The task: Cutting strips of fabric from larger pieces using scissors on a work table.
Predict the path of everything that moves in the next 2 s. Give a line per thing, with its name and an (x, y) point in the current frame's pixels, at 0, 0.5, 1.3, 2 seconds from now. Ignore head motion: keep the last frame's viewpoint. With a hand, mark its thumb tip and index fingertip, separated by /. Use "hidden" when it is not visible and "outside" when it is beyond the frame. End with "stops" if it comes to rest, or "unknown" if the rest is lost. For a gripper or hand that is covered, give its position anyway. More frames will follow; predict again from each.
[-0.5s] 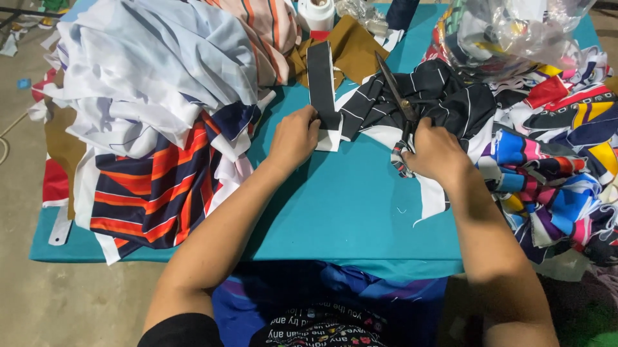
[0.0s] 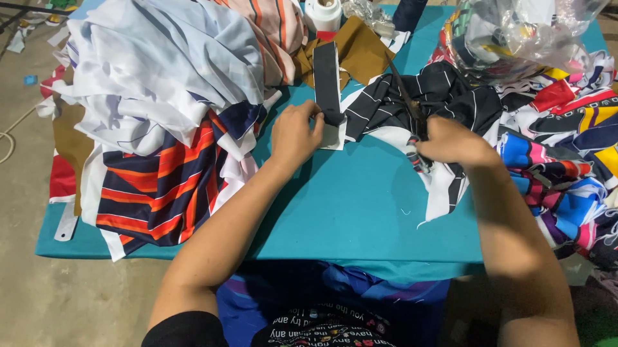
large scissors with fabric-wrapped handles: (414, 113) (420, 110) (374, 98) (376, 107)
left hand: (319, 116)/(318, 117) (318, 117)/(317, 108) (332, 127)/(343, 124) (342, 148)/(351, 140)
right hand: (417, 151)/(431, 139) (415, 135)/(418, 125) (349, 117)/(365, 99) (377, 122)/(368, 115)

